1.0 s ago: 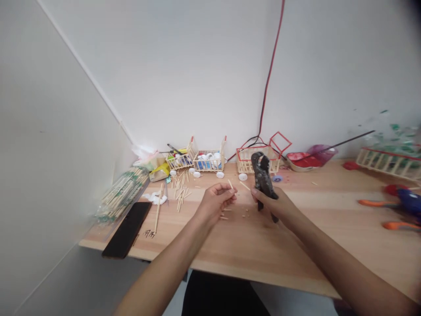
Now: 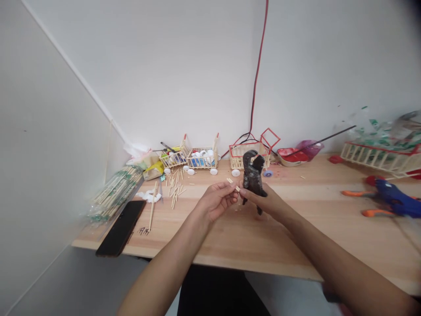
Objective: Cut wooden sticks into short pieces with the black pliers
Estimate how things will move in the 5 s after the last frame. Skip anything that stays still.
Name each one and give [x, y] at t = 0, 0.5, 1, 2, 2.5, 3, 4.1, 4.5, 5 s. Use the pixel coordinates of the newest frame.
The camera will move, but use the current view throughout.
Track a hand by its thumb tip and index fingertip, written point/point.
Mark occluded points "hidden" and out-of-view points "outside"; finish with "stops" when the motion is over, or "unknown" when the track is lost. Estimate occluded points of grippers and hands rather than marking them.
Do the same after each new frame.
black pliers: [253, 176] [249, 178] [251, 177] [247, 177] [263, 169] [259, 172] [252, 173] [256, 171] [252, 171]
short wooden stick: [236, 188] [226, 183] [225, 187] [236, 186] [242, 186] [242, 189] [246, 196] [243, 194] [243, 194]
short wooden stick: [230, 182] [224, 181] [223, 185] [221, 185] [221, 185] hidden [230, 184] [236, 189] [238, 188]
left hand: [240, 183]/[236, 190] [236, 185]/[230, 191] [233, 189]/[226, 195] [240, 201]/[239, 207] [219, 191]/[219, 194] [208, 197]/[211, 198] [235, 186]/[232, 187] [241, 191]/[236, 192] [244, 192]/[235, 192]
right hand: [238, 191]/[240, 195] [238, 190]/[243, 196] [238, 190]/[236, 187] [237, 192]/[240, 194] [247, 181]/[250, 186] [246, 182]/[252, 188] [240, 187]/[236, 181] [241, 184]/[240, 181] [240, 185]/[241, 181]

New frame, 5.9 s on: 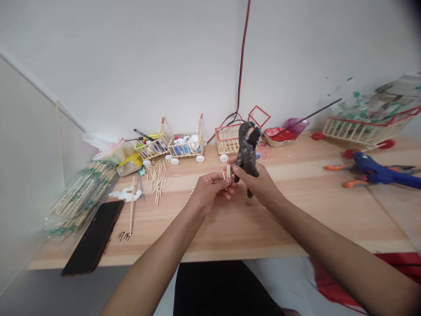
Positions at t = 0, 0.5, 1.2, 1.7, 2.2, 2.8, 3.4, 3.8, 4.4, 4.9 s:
black pliers: [247, 153] [245, 155] [237, 156] [238, 156] [230, 163] [236, 158] [234, 158] [229, 168] [227, 171] [226, 174]
short wooden stick: [229, 172] [231, 179] [219, 176] [219, 174] hidden hidden [214, 171] [218, 176] [222, 180] [220, 182]
short wooden stick: [224, 176] [207, 173] [187, 170] hidden hidden hidden hidden hidden hidden hidden
left hand: [237, 180]/[233, 182] [235, 180]/[234, 185] [192, 175]/[196, 175] [160, 183]/[163, 182] [215, 181]/[218, 183] [195, 186]/[199, 187] [218, 179]/[212, 178] [224, 180]/[219, 180] [228, 182]/[224, 183] [226, 180]/[220, 184]
right hand: [233, 166]/[230, 162] [231, 169]/[235, 172] [229, 172]/[231, 175] [228, 172]/[230, 174] [225, 178]/[225, 178] [228, 174]/[227, 170] [227, 175]/[223, 169] [222, 187]/[222, 181] [220, 192]/[222, 179] [219, 192]/[218, 176]

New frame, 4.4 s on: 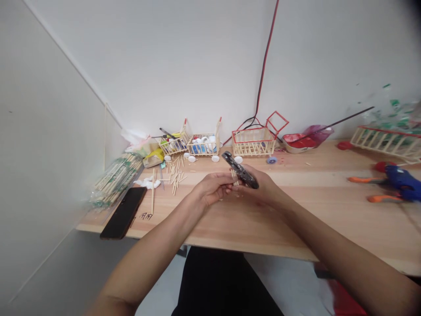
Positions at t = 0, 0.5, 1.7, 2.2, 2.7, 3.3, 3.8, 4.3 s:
black pliers: [241, 170] [239, 172] [254, 162] [262, 161] [265, 163] [262, 162] [257, 162] [227, 161]
left hand: [240, 180]/[237, 181] [239, 177]/[233, 181] [171, 178]/[177, 174] [163, 183]/[167, 183] [161, 179]/[164, 176] [161, 171]/[157, 175] [171, 180]/[170, 186] [168, 177]/[173, 179]
right hand: [232, 188]/[235, 177] [231, 188]/[232, 174] [244, 170]/[241, 162] [250, 170]/[252, 174] [252, 171]/[253, 174] [249, 172]/[252, 175] [245, 172]/[248, 175] [221, 172]/[225, 176]

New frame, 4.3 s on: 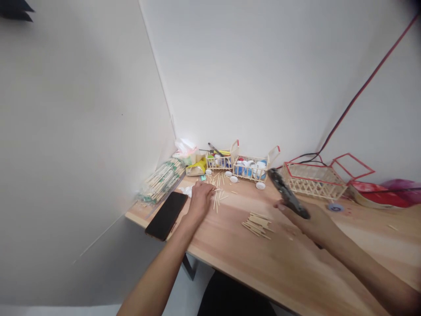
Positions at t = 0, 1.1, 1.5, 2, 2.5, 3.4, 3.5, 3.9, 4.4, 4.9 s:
black pliers: [287, 194] [217, 181] [219, 182] [245, 169] [248, 176] [297, 191] [299, 191] [299, 190] [289, 194] [283, 197]
longer wooden stick: hidden hidden hidden hidden hidden hidden [217, 177] [258, 193] [262, 193] [265, 194]
left hand: [212, 191]/[216, 194] [221, 196]/[220, 188] [221, 197]/[221, 187] [208, 188]/[211, 193] [215, 182]/[218, 186] [213, 178]/[214, 181] [216, 179]/[215, 185] [258, 198]/[252, 199] [256, 204]/[258, 205] [256, 211]/[260, 214]
right hand: [280, 204]/[278, 208] [220, 193]/[220, 194] [220, 193]/[219, 194] [243, 182]/[243, 184] [252, 187]/[251, 188] [294, 201]/[288, 196] [294, 200]/[287, 195] [288, 197]/[283, 199] [284, 204]/[284, 206] [284, 206]/[285, 209]

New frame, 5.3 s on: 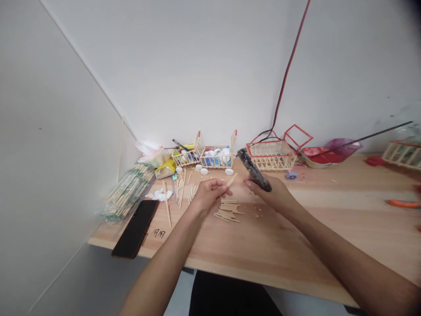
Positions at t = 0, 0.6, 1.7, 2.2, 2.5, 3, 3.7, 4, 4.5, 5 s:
black pliers: [254, 171] [262, 171] [259, 172] [257, 172] [256, 172] [258, 171] [249, 174] [256, 178] [259, 187] [259, 189]
longer wooden stick: [231, 181] [246, 184] [247, 183] [247, 184] [246, 183] [247, 184] [244, 183] [228, 175] [235, 179] [235, 181]
short wooden stick: [233, 180] [248, 186] [246, 188] [245, 189] [247, 189] [245, 190] [232, 181] [226, 177] [233, 182] [233, 183]
left hand: [231, 186]/[228, 190] [245, 186]/[250, 188] [244, 188]/[250, 200] [250, 196]/[253, 195] [250, 197]/[251, 196] [253, 198]/[251, 197] [250, 192]/[246, 200] [231, 182]/[232, 186] [235, 189]/[236, 195] [235, 188]/[237, 194]
right hand: [247, 182]/[247, 183] [247, 179]/[255, 187] [244, 184]/[252, 190] [244, 184]/[251, 190] [243, 185]/[251, 191] [244, 184]/[253, 191] [245, 186]/[248, 190] [249, 182]/[251, 194] [255, 188]/[256, 202] [253, 194]/[263, 207]

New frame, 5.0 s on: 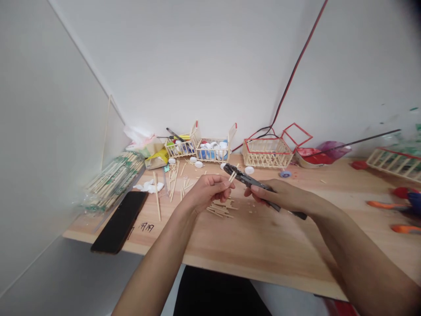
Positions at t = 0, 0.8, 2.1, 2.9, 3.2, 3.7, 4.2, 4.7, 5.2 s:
black pliers: [256, 185] [247, 183] [233, 180] [230, 178] [243, 170] [248, 170] [258, 169] [262, 164] [259, 167]
longer wooden stick: [234, 176] [231, 177] [222, 177] [216, 176] [222, 183] hidden hidden hidden hidden
short wooden stick: [231, 177] [229, 179] [220, 178] [215, 176] [221, 185] [230, 183] [240, 181] [243, 182] [239, 186]
left hand: [234, 183]/[234, 189] [232, 186]/[232, 191] [223, 185]/[221, 187] [218, 181]/[215, 185] [219, 185]/[219, 190] [226, 189]/[228, 192] [243, 186]/[243, 188] [182, 173]/[183, 172] [219, 177]/[216, 176]
right hand: [251, 190]/[258, 203] [244, 190]/[260, 204] [232, 186]/[248, 198] [231, 182]/[244, 196] [245, 173]/[253, 190] [248, 171]/[254, 190] [241, 179]/[244, 186] [247, 173]/[250, 183] [242, 177]/[245, 187]

